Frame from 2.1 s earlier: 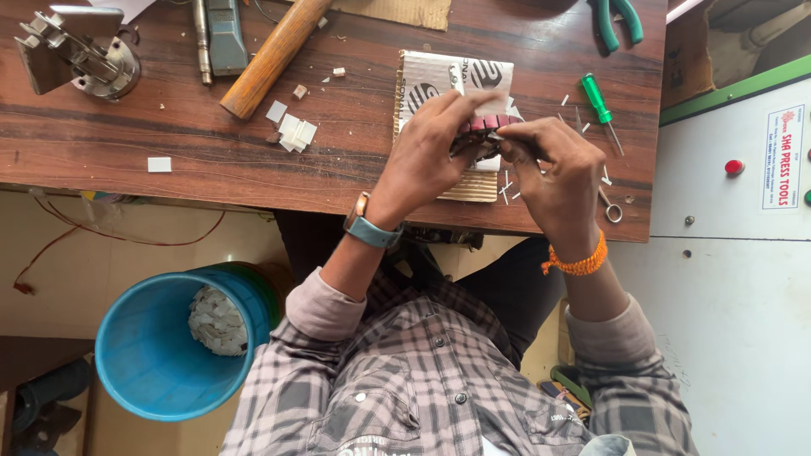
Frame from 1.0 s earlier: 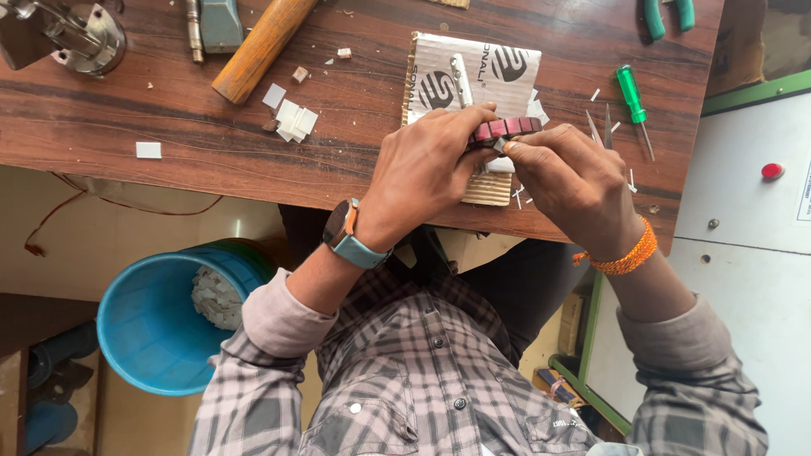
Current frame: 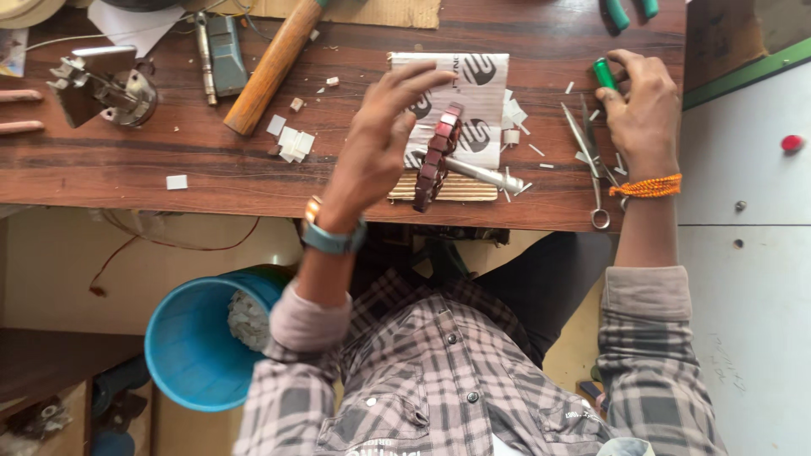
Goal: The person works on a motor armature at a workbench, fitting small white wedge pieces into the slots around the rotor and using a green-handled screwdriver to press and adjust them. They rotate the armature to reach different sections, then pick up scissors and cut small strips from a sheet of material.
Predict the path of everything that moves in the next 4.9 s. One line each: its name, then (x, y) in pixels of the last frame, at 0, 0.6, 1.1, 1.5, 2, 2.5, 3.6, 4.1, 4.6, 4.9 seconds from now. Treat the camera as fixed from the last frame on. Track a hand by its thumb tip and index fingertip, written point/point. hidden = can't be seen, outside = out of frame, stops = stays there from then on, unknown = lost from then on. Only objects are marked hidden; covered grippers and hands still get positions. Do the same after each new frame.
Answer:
maroon motor armature with steel shaft: (437, 157) (451, 136) (457, 125) (458, 125) (454, 113) (454, 117) (450, 124) (446, 137) (451, 116) (454, 120)
green-handled screwdriver: (610, 86) (703, 109) (663, 152) (600, 145) (520, 98) (479, 94) (538, 89) (479, 108) (462, 131) (489, 143)
left hand: (426, 116)/(455, 84) (457, 123)/(515, 91) (467, 135)/(457, 66) (466, 139)/(465, 91) (463, 128)/(442, 97) (460, 133)/(460, 92) (448, 142)/(444, 102) (450, 154)/(451, 117) (451, 132)/(445, 91) (452, 140)/(448, 98)
right hand: (601, 93)/(614, 54) (722, 103)/(734, 93) (664, 160)/(718, 132) (583, 148)/(689, 103) (503, 103)/(585, 47) (476, 96)/(524, 42) (552, 102)/(642, 48) (489, 120)/(532, 78) (475, 138)/(496, 129) (494, 145)/(514, 132)

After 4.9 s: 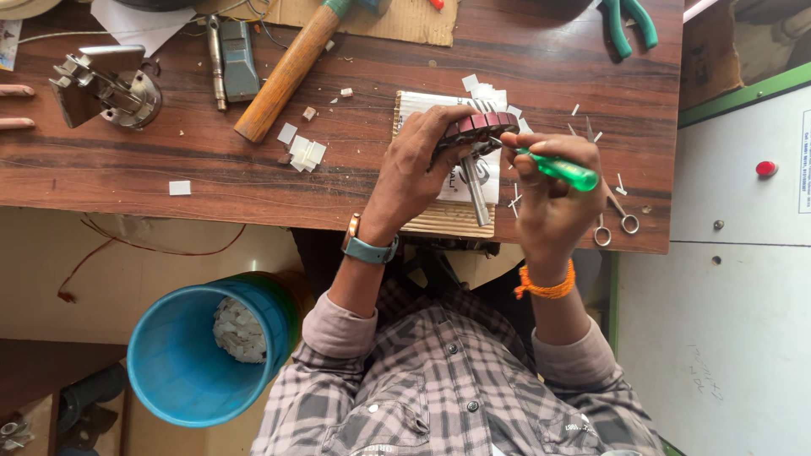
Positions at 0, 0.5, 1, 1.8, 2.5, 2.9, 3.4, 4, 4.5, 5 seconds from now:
maroon motor armature with steel shaft: (474, 132) (461, 138) (456, 143) (459, 143) (458, 143) (456, 145) (459, 143) stops
green-handled screwdriver: (551, 165) (563, 165) (550, 168) (494, 214) (575, 172) (538, 148) (531, 163) (535, 132) (571, 145) (540, 120)
left hand: (470, 151)/(470, 110) (455, 159)/(454, 119) (449, 164)/(450, 127) (451, 163)/(455, 123) (452, 162)/(460, 122) (452, 163)/(460, 125) (455, 162)/(461, 122) (452, 164)/(459, 124) (456, 153)/(459, 113) (462, 157)/(470, 114)
right hand: (520, 160)/(538, 147) (551, 161)/(548, 147) (531, 158)/(531, 152) (463, 192)/(483, 185) (546, 172)/(554, 152) (513, 149)/(513, 134) (507, 159)/(507, 145) (516, 138)/(510, 128) (539, 140)/(543, 130) (515, 127)/(516, 104)

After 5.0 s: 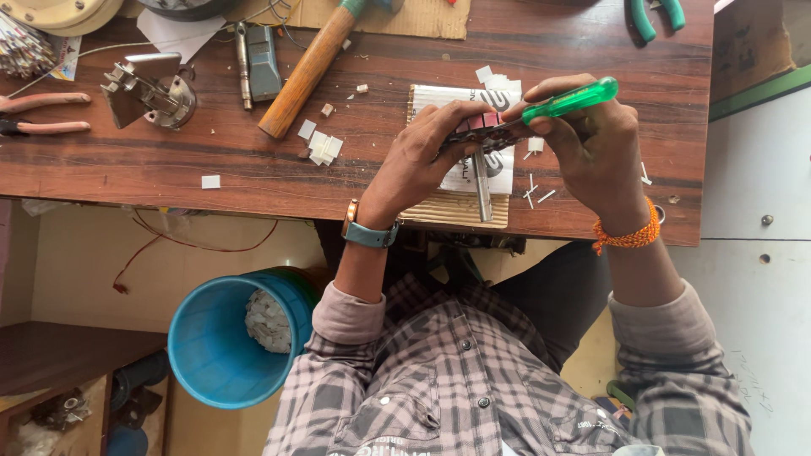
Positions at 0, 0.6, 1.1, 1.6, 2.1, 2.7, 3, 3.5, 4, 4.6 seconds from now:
maroon motor armature with steel shaft: (482, 132) (483, 125) (484, 128) (469, 137) (465, 146) (467, 147) (463, 144) (474, 141) (476, 138) (481, 126)
green-handled screwdriver: (555, 106) (529, 106) (668, 102) (611, 77) stops
left hand: (481, 150)/(488, 106) (489, 136)/(489, 91) (476, 145)/(480, 99) (458, 160)/(466, 115) (450, 168)/(465, 130) (460, 170)/(468, 123) (459, 156)/(463, 130) (463, 158)/(459, 131) (462, 151)/(457, 127) (473, 136)/(463, 111)
right hand: (532, 116)/(533, 93) (504, 110)/(509, 94) (651, 109)/(644, 98) (544, 143)/(548, 113) (479, 160)/(469, 128) (481, 161)/(471, 122) (484, 160)/(473, 125) (492, 157)/(492, 105) (530, 155)/(539, 136) (544, 142)/(541, 131)

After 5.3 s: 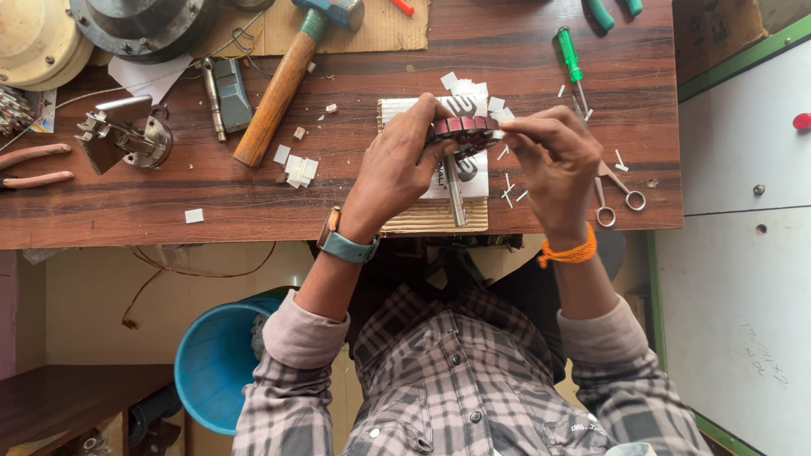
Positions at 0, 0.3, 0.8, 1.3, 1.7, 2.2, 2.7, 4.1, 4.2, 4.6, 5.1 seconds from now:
maroon motor armature with steel shaft: (459, 132) (457, 130) (464, 133) (470, 130) (480, 134) (484, 139) (483, 119) (465, 126) (457, 132) (446, 155) (451, 167)
small white folded wedge piece: (498, 134) (487, 131) (475, 145) (474, 140) (485, 144) hidden hidden (469, 131) (461, 140) (451, 166) (457, 179)
left hand: (454, 144)/(439, 122) (459, 143)/(445, 123) (463, 148)/(449, 127) (469, 147)/(455, 129) (479, 149)/(470, 131) (479, 153)/(486, 126) (474, 143)/(483, 102) (464, 139)/(464, 102) (453, 150)/(454, 112) (436, 174)/(438, 121) (440, 184)/(440, 156)
right hand: (505, 133)/(508, 124) (490, 133)/(495, 129) (491, 146)/(481, 140) (482, 140)/(483, 133) (498, 156)/(488, 141) (505, 155)/(500, 143) (503, 135)/(493, 124) (478, 137)/(496, 100) (474, 144)/(481, 106) (471, 171)/(455, 137) (468, 178)/(468, 153)

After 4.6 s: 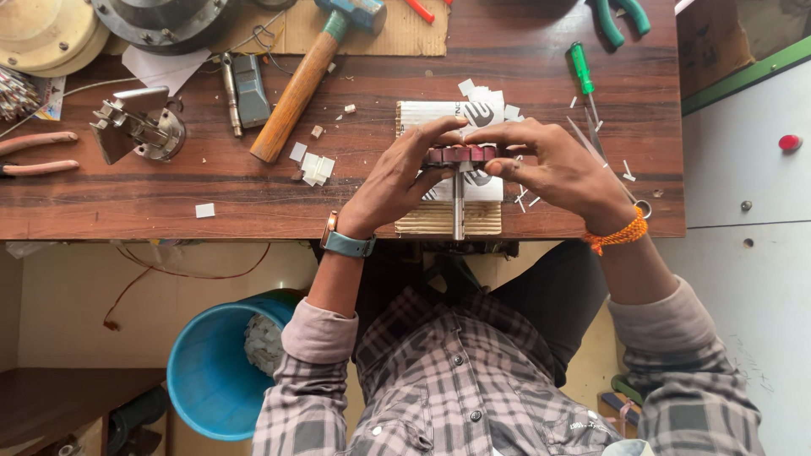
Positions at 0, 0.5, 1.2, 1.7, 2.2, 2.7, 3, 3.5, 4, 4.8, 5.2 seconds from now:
maroon motor armature with steel shaft: (461, 156) (465, 167) (458, 142) (449, 135) (450, 138) (452, 147) (456, 149) (456, 150) (456, 155) (457, 165) (455, 155)
small white folded wedge piece: (465, 166) (469, 178) (466, 147) (463, 149) (460, 152) (457, 154) (462, 157) (461, 157) (462, 162) (466, 175) (463, 163)
left hand: (450, 174)/(456, 122) (454, 184)/(456, 156) (474, 166)/(454, 120) (468, 144)/(445, 118) (462, 147)/(443, 123) (459, 164)/(441, 137) (465, 166)/(448, 139) (463, 166)/(443, 139) (465, 171)/(447, 144) (465, 182)/(448, 153) (464, 169)/(445, 144)
right hand: (486, 171)/(469, 139) (482, 178)/(483, 155) (468, 159)/(469, 119) (459, 148)/(460, 109) (460, 156)/(460, 111) (455, 160)/(460, 125) (460, 159)/(468, 124) (460, 161)/(465, 123) (464, 166)/(465, 129) (468, 176)/(468, 138) (465, 165)/(466, 115)

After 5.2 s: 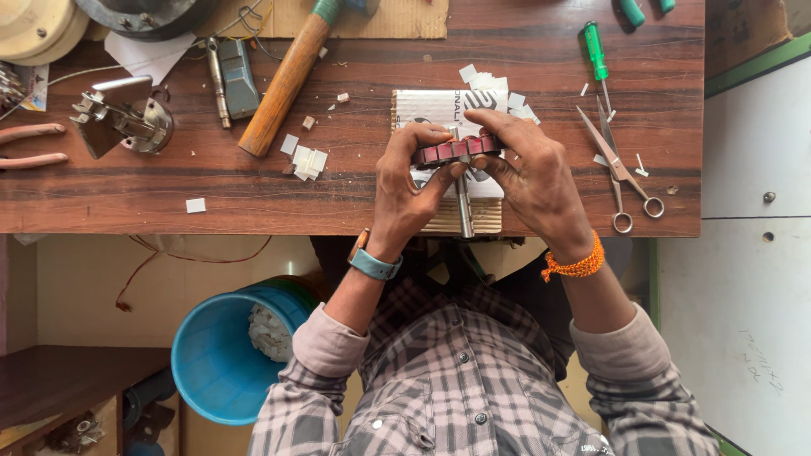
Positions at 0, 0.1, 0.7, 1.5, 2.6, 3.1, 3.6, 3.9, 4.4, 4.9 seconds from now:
maroon motor armature with steel shaft: (457, 151) (457, 152) (482, 183) (485, 170) (415, 142) (432, 136) (475, 157) (468, 161) (467, 162) (485, 154)
green-handled screwdriver: (598, 66) (598, 66) (598, 66) (598, 66) (598, 66) (604, 39) (594, 190) (551, 172) (529, 142) (541, 172)
small white folded wedge piece: (465, 160) (466, 161) (485, 183) (511, 212) (542, 152) (542, 152) (542, 152) hidden hidden hidden
left hand: (467, 165)/(446, 138) (466, 169)/(447, 137) (474, 211)/(474, 189) (481, 189)/(466, 166) (390, 119)/(396, 54) (446, 158)/(405, 86) (469, 178)/(471, 138) (469, 177)/(470, 146) (485, 181)/(479, 131) (492, 174)/(491, 130)
right hand: (468, 162)/(469, 107) (469, 163)/(473, 110) (517, 204)/(499, 204) (529, 215)/(519, 228) (575, 131)/(576, 130) (592, 50)/(606, 8) (574, 181)/(589, 156) (534, 169)/(548, 144) (506, 145)/(522, 113) (522, 164)/(529, 146)

